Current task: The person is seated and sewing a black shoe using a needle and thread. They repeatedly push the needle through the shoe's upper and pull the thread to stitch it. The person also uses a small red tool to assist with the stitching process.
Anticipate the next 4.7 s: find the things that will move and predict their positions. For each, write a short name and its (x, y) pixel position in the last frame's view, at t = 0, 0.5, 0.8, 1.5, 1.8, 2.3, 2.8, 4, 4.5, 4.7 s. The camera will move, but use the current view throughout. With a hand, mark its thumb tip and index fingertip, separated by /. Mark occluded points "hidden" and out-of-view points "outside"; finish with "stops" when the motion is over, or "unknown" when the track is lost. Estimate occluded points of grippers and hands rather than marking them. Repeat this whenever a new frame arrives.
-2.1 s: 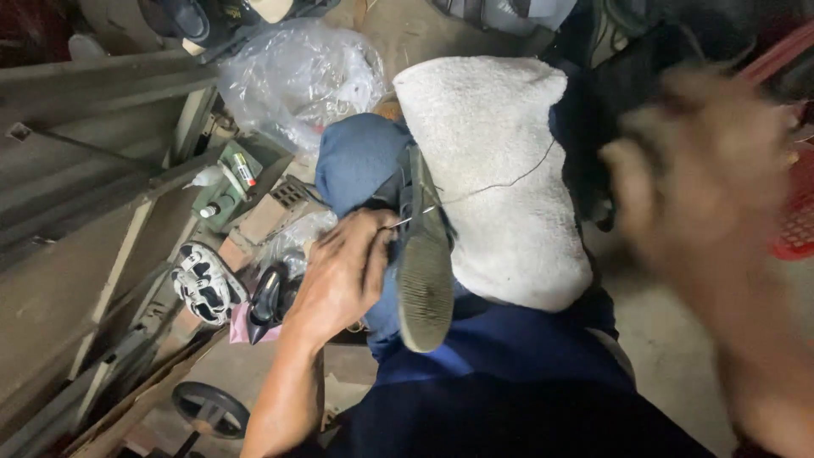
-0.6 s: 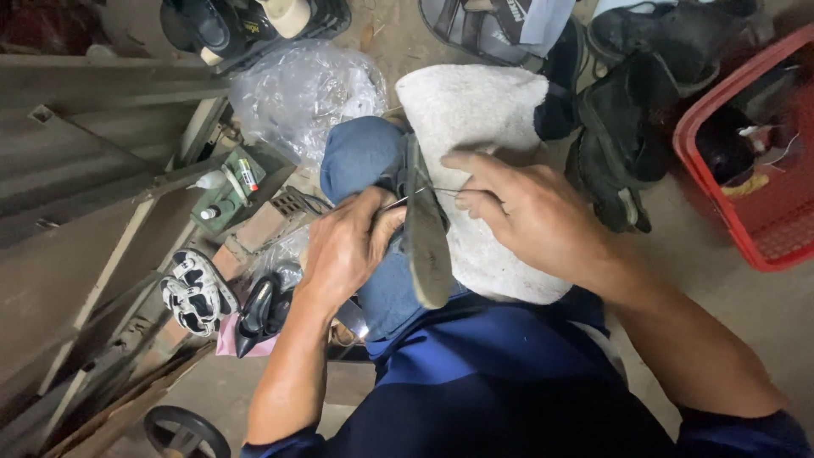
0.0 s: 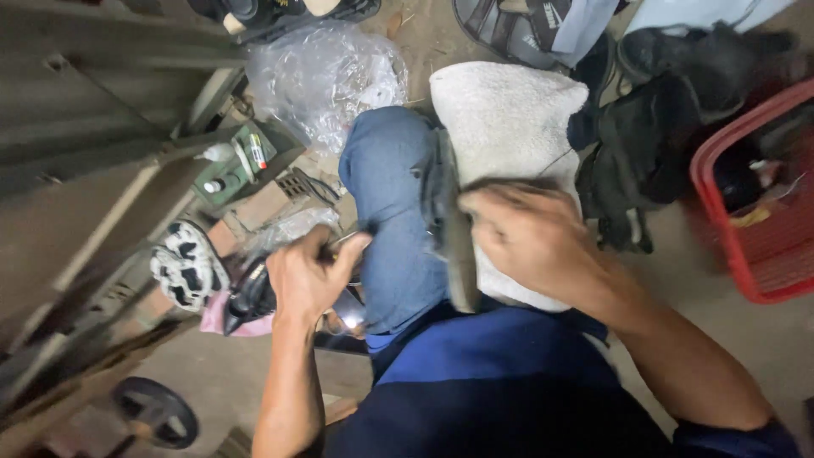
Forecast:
black sandal: (452, 219) (443, 211) (459, 210) (479, 214) (476, 214) (469, 216) (473, 213) (487, 215) (472, 213) (475, 209)
stitching needle awl: (346, 238) (375, 208) (418, 196) (428, 234) (429, 239) (440, 243) (435, 222) hidden (450, 200) (453, 218)
black thread: (549, 165) (472, 234) hidden hidden hidden hidden hidden hidden (548, 204) (508, 219)
left hand: (367, 239)/(327, 266) (380, 221)/(387, 214) (406, 198)/(411, 179) (425, 226)/(438, 220) (429, 221)/(418, 257) (456, 248)/(452, 239) (444, 222)/(446, 198) (449, 215)/(456, 216) (450, 226)/(452, 233) (458, 224)/(464, 229)
right hand: (497, 215)/(469, 206) (569, 304)/(525, 274) (483, 313)/(501, 191) (523, 294)/(533, 259) (509, 302)/(525, 265) (487, 310)/(512, 277) (499, 308)/(526, 281) (548, 287)/(562, 256) outside/(793, 277) (631, 316)/(587, 238)

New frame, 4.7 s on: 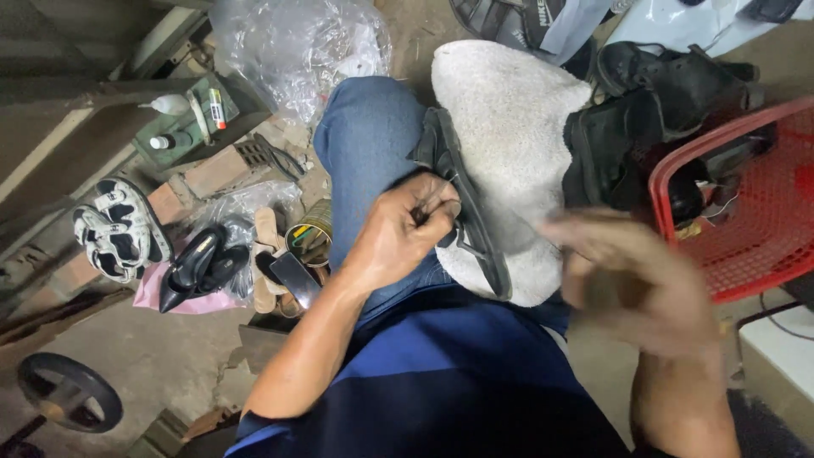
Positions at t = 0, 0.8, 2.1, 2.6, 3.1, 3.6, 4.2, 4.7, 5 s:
black sandal: (463, 197) (487, 216) (523, 235) (496, 152) (458, 164) (465, 162) (493, 146) (501, 128) (497, 146)
stitching needle awl: (439, 204) (478, 209) (373, 212) (441, 162) (444, 185) hidden hidden hidden hidden
white lighter with red tip: (216, 108) (216, 108) (216, 108) (216, 108) (216, 108) (216, 108) (210, 104) (212, 107) (244, 81)
left hand: (443, 211)/(450, 216) (475, 223)/(476, 212) (408, 222)/(414, 208) (437, 163)/(451, 126) (430, 174)/(443, 151) (413, 161)/(421, 157) (221, 116)/(201, 115) (214, 118)/(209, 125) (246, 102)/(241, 104)
right hand: (615, 316)/(580, 236) (520, 308)/(536, 308) (635, 255)/(617, 259) (600, 167)/(591, 187) (480, 155)/(480, 127) (502, 144)/(512, 143) (541, 136)/(540, 132) (549, 122)/(543, 116) (554, 145)/(548, 135)

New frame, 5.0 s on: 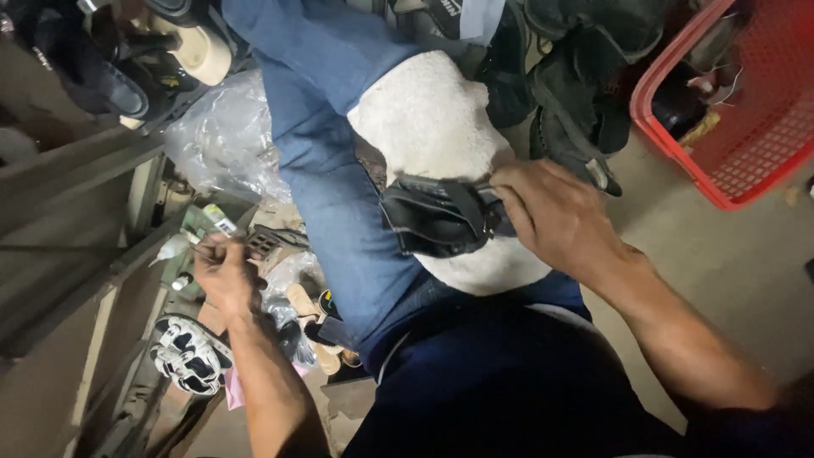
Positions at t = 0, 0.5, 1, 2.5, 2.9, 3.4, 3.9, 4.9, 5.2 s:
black sandal: (445, 214) (460, 228) (448, 235) (450, 217) (466, 238) (608, 340) (578, 245) (693, 152) (668, 155)
white lighter with red tip: (221, 221) (319, 296) (440, 270) (470, 259) (486, 270) (606, 397) (564, 287) (693, 203) (645, 198)
left hand: (232, 238)/(229, 242) (292, 292)/(300, 264) (453, 264)/(447, 241) (490, 255)/(481, 235) (503, 267)/(507, 248) (627, 400)/(643, 370) (586, 276)/(589, 268) (699, 211)/(681, 218) (646, 180)/(624, 216)
right hand: (496, 192)/(488, 182) (512, 227)/(514, 208) (501, 251)/(500, 250) (504, 218)/(499, 214) (532, 253)/(530, 247) (661, 401)/(664, 395) (622, 299)/(631, 305) (700, 238)/(702, 236) (681, 232)/(683, 242)

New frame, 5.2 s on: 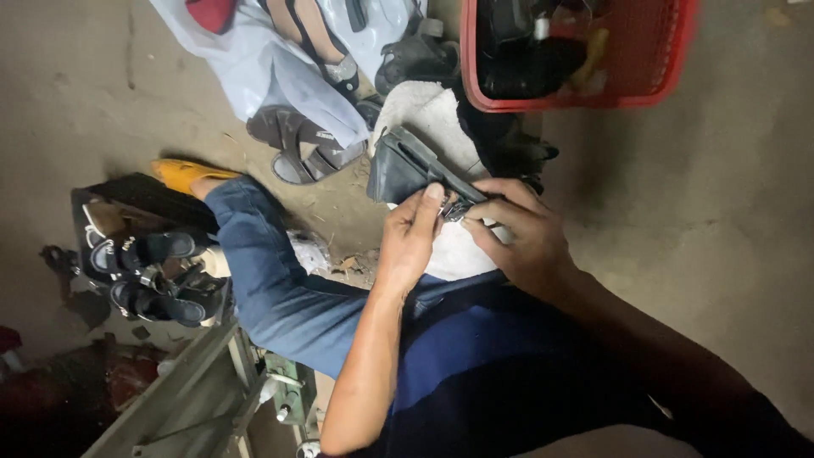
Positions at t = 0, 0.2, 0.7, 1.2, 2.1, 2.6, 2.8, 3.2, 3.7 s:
black sandal: (422, 173) (412, 175) (411, 179) (416, 173) (417, 174) (411, 186) (410, 191) (385, 201) (393, 197)
white lighter with red tip: (440, 204) (433, 207) (423, 194) (423, 197) (423, 202) (412, 223) (404, 230) (390, 262) (364, 246)
left hand: (434, 191)/(447, 220) (422, 193)/(434, 226) (416, 187)/(432, 206) (431, 188)/(443, 207) (417, 188)/(427, 221) (437, 218)/(430, 217) (428, 225)/(426, 225) (422, 252)/(385, 221) (373, 251)/(336, 206)
right hand: (469, 214)/(472, 220) (459, 217)/(460, 214) (454, 204)/(453, 204) (461, 205)/(461, 205) (461, 195)/(466, 201) (438, 191)/(442, 164) (433, 191)/(438, 172) (414, 235)/(411, 234) (427, 224)/(414, 217)

